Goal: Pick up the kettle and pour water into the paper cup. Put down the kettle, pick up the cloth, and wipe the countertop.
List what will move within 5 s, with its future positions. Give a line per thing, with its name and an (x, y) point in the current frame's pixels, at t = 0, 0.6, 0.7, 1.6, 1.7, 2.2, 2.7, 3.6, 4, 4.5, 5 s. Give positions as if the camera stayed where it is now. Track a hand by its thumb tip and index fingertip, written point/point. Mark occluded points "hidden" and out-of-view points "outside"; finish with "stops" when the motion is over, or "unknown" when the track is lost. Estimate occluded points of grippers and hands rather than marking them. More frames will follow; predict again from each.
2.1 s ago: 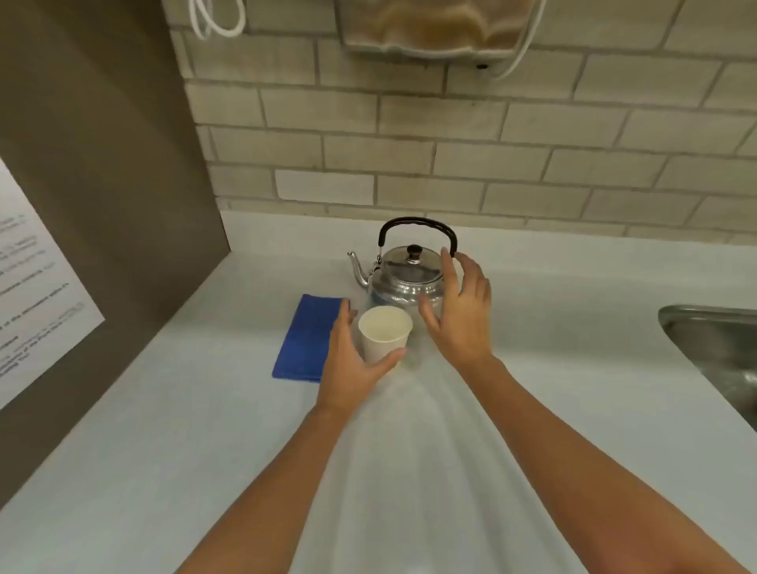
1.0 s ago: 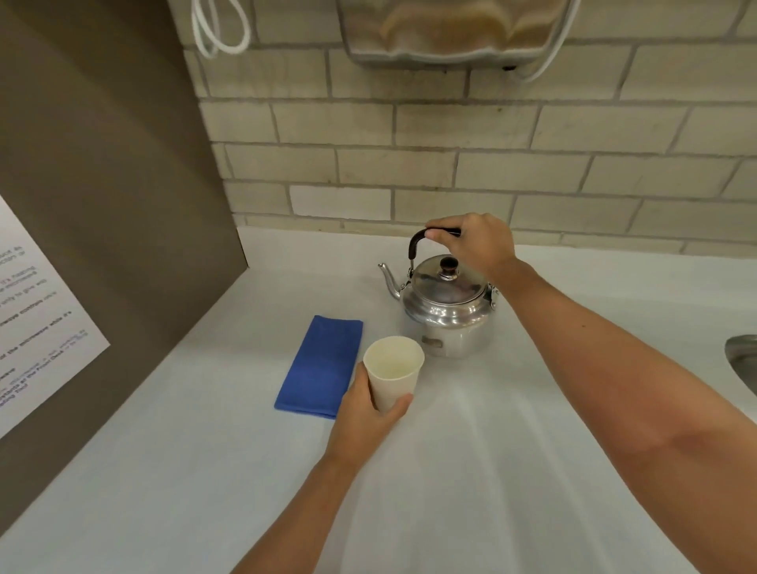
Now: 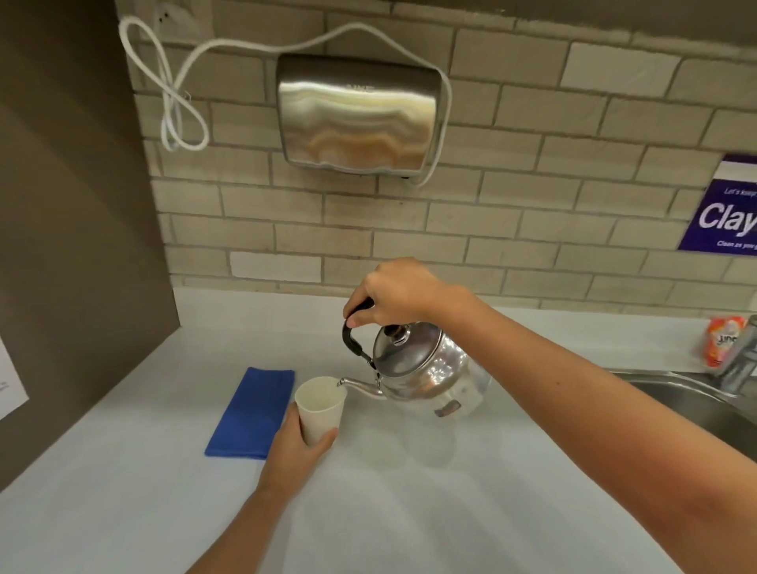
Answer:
silver kettle with black handle: (428, 369) (422, 364) (422, 365) (425, 367) (425, 366) (421, 368) (421, 368) (418, 366) (420, 368) (382, 350) (362, 358)
right hand: (347, 318)/(346, 313) (333, 320)/(333, 312) (334, 319)/(333, 312) (334, 323)/(335, 315) (334, 322)/(335, 315) (329, 325)/(330, 317) (329, 323)/(329, 316) (325, 325)/(326, 316) (361, 307)/(356, 298) (360, 281)/(358, 277) (344, 293)/(343, 293)

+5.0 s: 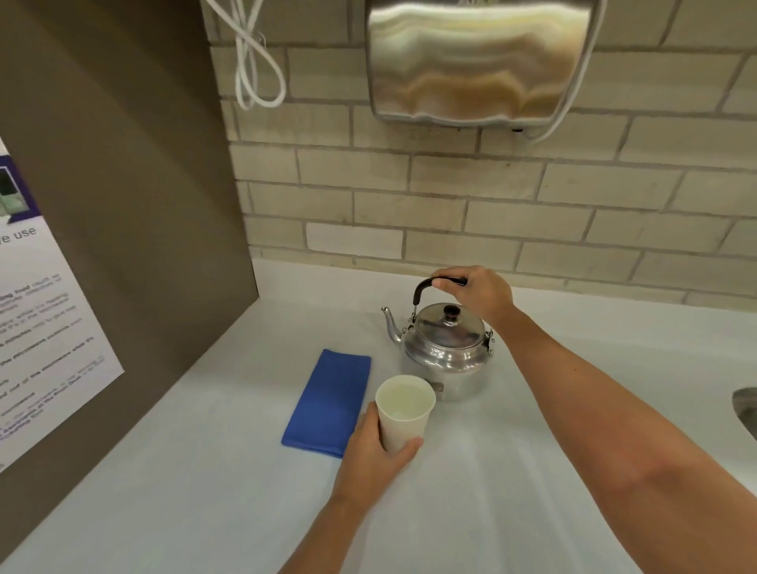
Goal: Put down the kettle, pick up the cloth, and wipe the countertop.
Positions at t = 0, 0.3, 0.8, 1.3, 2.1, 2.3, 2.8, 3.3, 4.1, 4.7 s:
folded blue cloth: (329, 401) (329, 401) (331, 401) (320, 446) (316, 544) (403, 568) outside (493, 521) (545, 442) (463, 565)
left hand: (423, 440)/(393, 396) (423, 442)/(393, 396) (342, 400)/(347, 371) (334, 442)/(337, 405) (332, 548)/(318, 491) (425, 569)/(394, 508) outside/(407, 524) (524, 517)/(484, 473) (580, 437)/(556, 402) (500, 556)/(473, 498)
right hand: (432, 277)/(430, 276) (437, 281)/(436, 270) (495, 483)/(504, 449) (494, 488)/(501, 451) (548, 518)/(554, 475) (613, 524)/(615, 484) (639, 504)/(628, 471) (634, 501)/(623, 462) (660, 478)/(647, 450) (568, 473)/(556, 445)

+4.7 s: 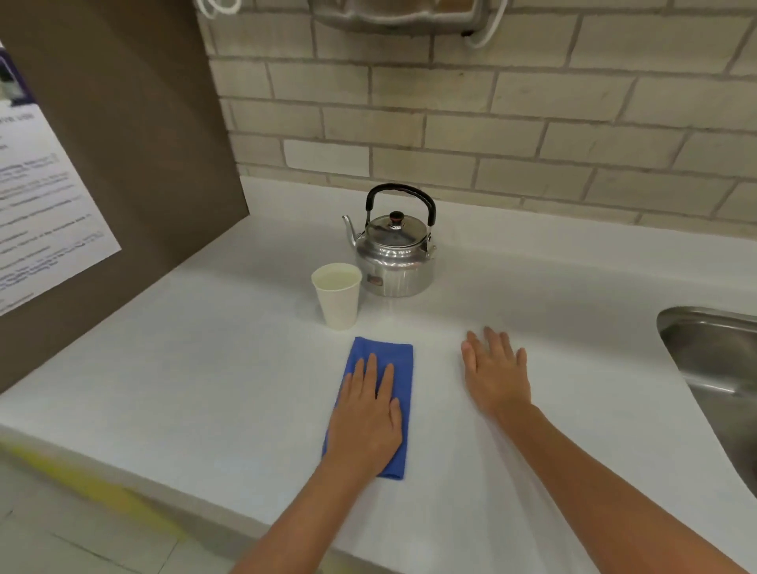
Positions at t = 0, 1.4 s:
folded blue cloth: (373, 405) (220, 287)
left hand: (392, 391)/(382, 354) (229, 276)/(230, 269)
right hand: (468, 346)/(471, 330) (420, 316)/(430, 309)

